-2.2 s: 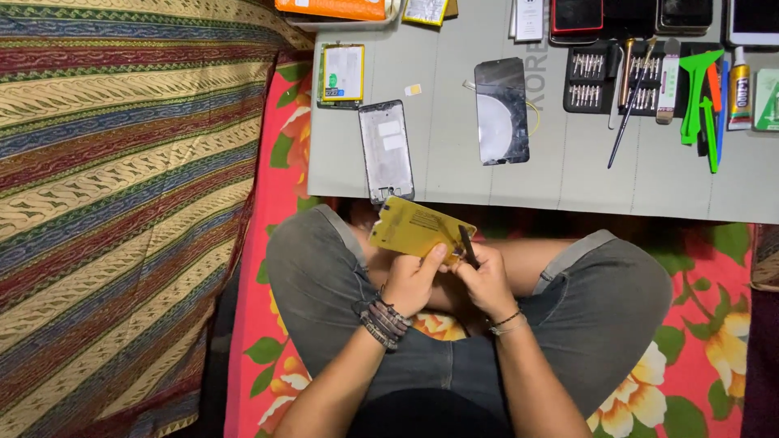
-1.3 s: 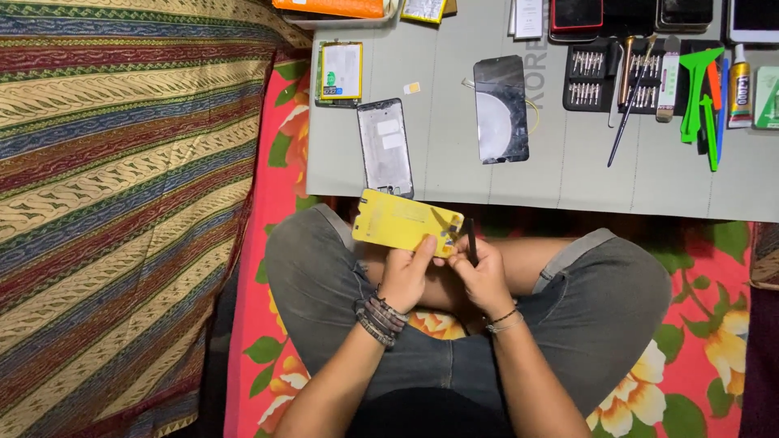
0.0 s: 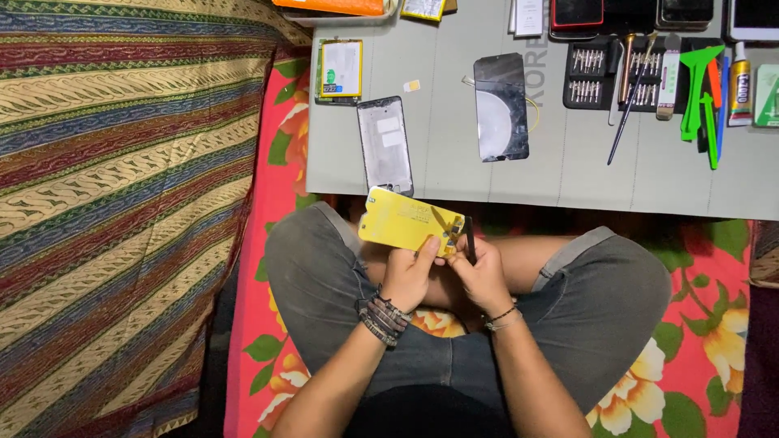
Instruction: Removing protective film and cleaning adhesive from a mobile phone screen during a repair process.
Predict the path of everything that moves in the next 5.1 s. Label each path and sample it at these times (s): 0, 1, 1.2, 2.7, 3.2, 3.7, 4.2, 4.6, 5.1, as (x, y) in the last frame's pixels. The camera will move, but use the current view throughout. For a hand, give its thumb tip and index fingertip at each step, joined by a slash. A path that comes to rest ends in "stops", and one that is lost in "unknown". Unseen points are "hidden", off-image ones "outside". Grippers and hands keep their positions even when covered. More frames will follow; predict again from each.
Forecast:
phone screen protector with yellow backing: (411, 221) (409, 220) (413, 222) (408, 223) (408, 219) (402, 223) (422, 237) (407, 254) (422, 271)
black plastic spudger: (471, 246) (478, 244) (480, 243) (466, 248) (469, 245) (483, 251) (485, 244) (472, 249) (544, 272)
left hand: (437, 236)/(445, 247) (437, 232)/(448, 241) (433, 229)/(449, 239) (421, 234)/(439, 251) (426, 230)/(441, 253) (412, 227)/(435, 249) (425, 254)/(434, 241) (419, 242)/(433, 221) (386, 235)/(455, 237)
right hand: (448, 261)/(452, 258) (451, 256)/(453, 248) (451, 250)/(455, 248) (442, 260)/(440, 261) (432, 248)/(443, 250) (462, 245)/(459, 265) (453, 253)/(458, 264) (452, 265)/(449, 265) (538, 271)/(480, 264)

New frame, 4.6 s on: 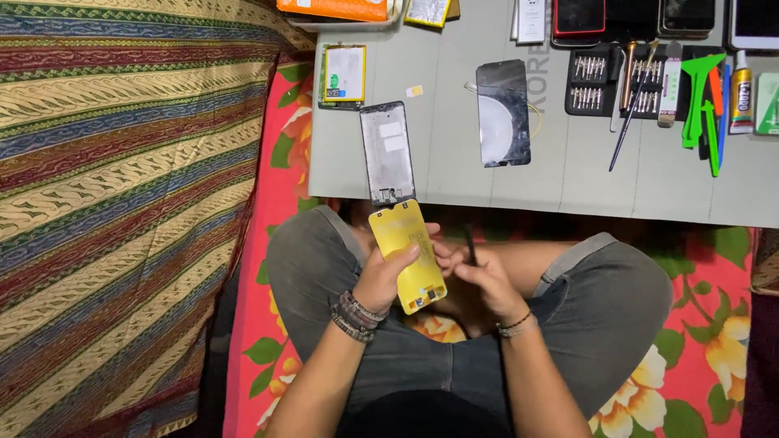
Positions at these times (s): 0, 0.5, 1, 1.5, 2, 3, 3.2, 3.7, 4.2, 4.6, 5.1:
phone screen protector with yellow backing: (408, 257) (422, 274) (426, 268) (440, 279) (437, 287) (436, 291) (435, 289) (435, 290) (436, 290) (435, 291) (441, 306)
black plastic spudger: (472, 253) (544, 277) (462, 298) (447, 304) (456, 310) (472, 306) (467, 299) (464, 295) (474, 298) (513, 292) (491, 280)
left hand: (419, 246)/(434, 225) (387, 238)/(456, 240) (394, 234)/(443, 222) (411, 251)/(441, 242) (415, 249)/(448, 235) (421, 251)/(456, 228) (420, 252)/(455, 229) (418, 244)/(452, 225) (417, 252)/(450, 228) (411, 254)/(457, 247) (429, 272)/(448, 275)
right hand: (452, 268)/(449, 269) (538, 276)/(480, 268) (435, 287)/(439, 258) (422, 292)/(424, 266) (432, 295)/(429, 272) (449, 288)/(441, 274) (442, 283)/(437, 267) (441, 272)/(432, 259) (452, 277)/(447, 263) (503, 290)/(494, 253) (457, 272)/(460, 252)

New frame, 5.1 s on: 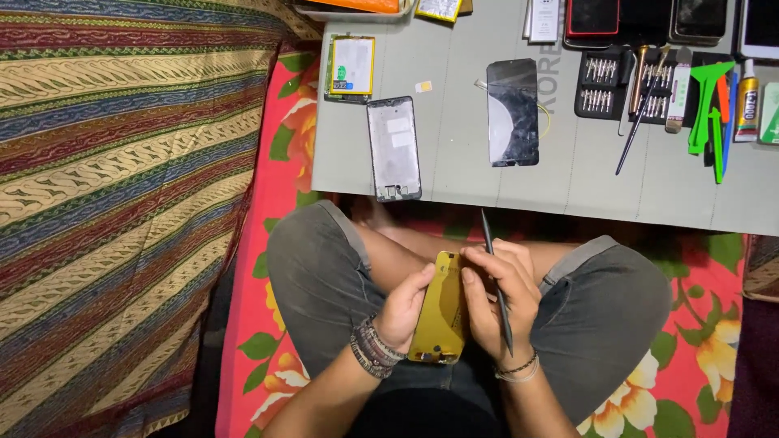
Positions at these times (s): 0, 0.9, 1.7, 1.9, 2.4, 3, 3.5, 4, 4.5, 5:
phone screen protector with yellow backing: (443, 307) (439, 285) (445, 284) (429, 265) (397, 244) (393, 239) (391, 241) stops
black plastic spudger: (498, 282) (526, 285) (512, 283) (526, 284) (482, 345) (461, 344) (462, 348) (459, 339) stops
left hand: (429, 272)/(449, 274) (424, 257)/(454, 228) (428, 260)/(447, 261) (404, 234)/(439, 222) (341, 208)/(398, 176) (332, 206)/(393, 167) (331, 210)/(392, 171) (331, 213)/(389, 177) stops
right hand: (462, 272)/(467, 252) (493, 278)/(502, 249) (484, 274)/(485, 250) (519, 275)/(509, 237) (456, 328)/(446, 301) (436, 335)/(425, 310) (436, 332)/(426, 311) (436, 323)/(428, 302) (434, 321)/(426, 301) (436, 316)/(426, 302)

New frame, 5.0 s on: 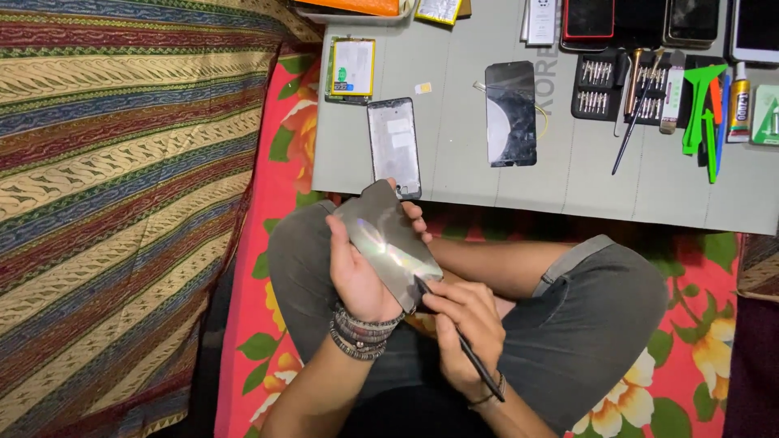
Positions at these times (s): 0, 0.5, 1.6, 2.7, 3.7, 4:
phone screen protector with yellow backing: (386, 245) (388, 244) (385, 246) (394, 246) (398, 240) (402, 253)
black plastic spudger: (459, 338) (454, 348) (455, 350) (476, 341) (476, 337) (473, 355)
right hand: (435, 316)/(425, 302) (424, 322)/(417, 312) (428, 329)/(418, 313) (453, 322)/(442, 308) (455, 324)/(447, 313) (447, 336)/(441, 322)

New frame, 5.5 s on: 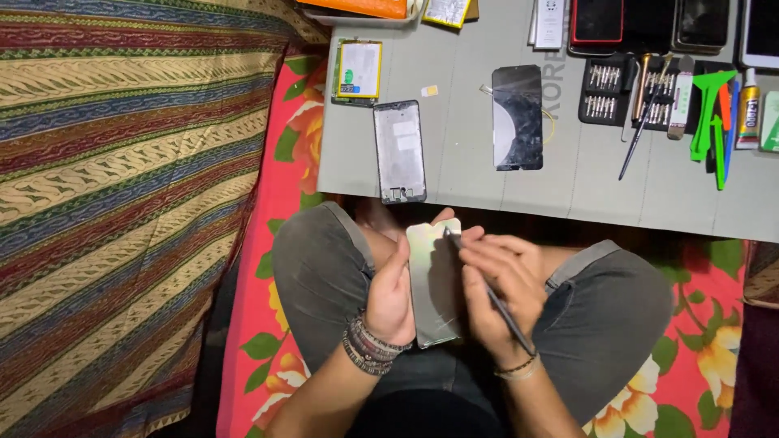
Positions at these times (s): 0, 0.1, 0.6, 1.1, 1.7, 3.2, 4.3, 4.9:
phone screen protector with yellow backing: (437, 283) (431, 278) (433, 283) (438, 289) (438, 288) (411, 262) (436, 283) (434, 294)
black plastic spudger: (489, 292) (491, 298) (505, 293) (515, 296) (510, 298) (471, 281) (549, 310) (480, 318)
left hand: (407, 237)/(451, 213) (396, 234)/(443, 206) (397, 232)/(453, 217) (406, 240)/(454, 241) (403, 244)/(443, 233) (367, 227)/(430, 221) (406, 246)/(450, 241) (403, 256)/(449, 247)
right hand: (463, 270)/(462, 256) (464, 277)/(462, 263) (476, 270)/(476, 254) (489, 275)/(486, 263) (485, 264)/(478, 259) (463, 292)/(466, 257) (499, 290)/(498, 274) (456, 289)/(461, 269)

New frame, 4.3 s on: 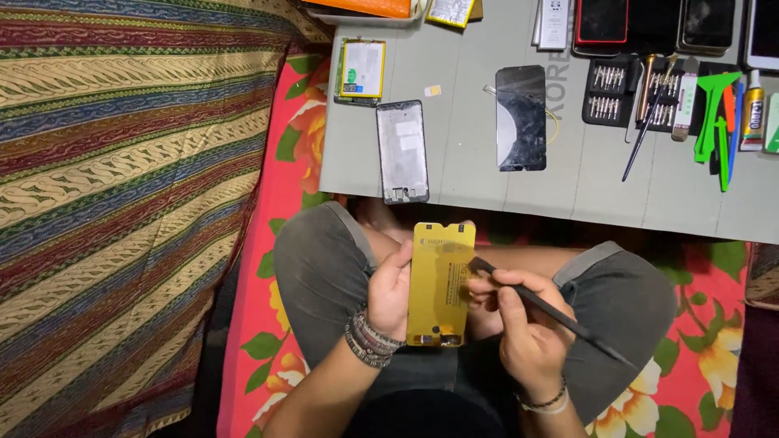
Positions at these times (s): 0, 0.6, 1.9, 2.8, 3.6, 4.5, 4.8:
phone screen protector with yellow backing: (439, 283) (438, 294) (434, 304) (434, 292) (434, 294) (432, 273) (433, 270)
black plastic spudger: (553, 311) (484, 319) (480, 313) (458, 312) (457, 321) (483, 296) (489, 312)
left hand: (410, 246)/(454, 242) (407, 257)/(453, 248) (408, 264)/(454, 243) (417, 256)/(453, 231) (414, 258)/(450, 234) (432, 247)/(446, 233) (435, 248)/(443, 235)
right hand: (503, 291)/(502, 276) (460, 290)/(466, 270) (451, 282)/(455, 267) (426, 286)/(428, 268) (425, 296)/(423, 280) (452, 291)/(464, 259) (445, 293)/(452, 272)

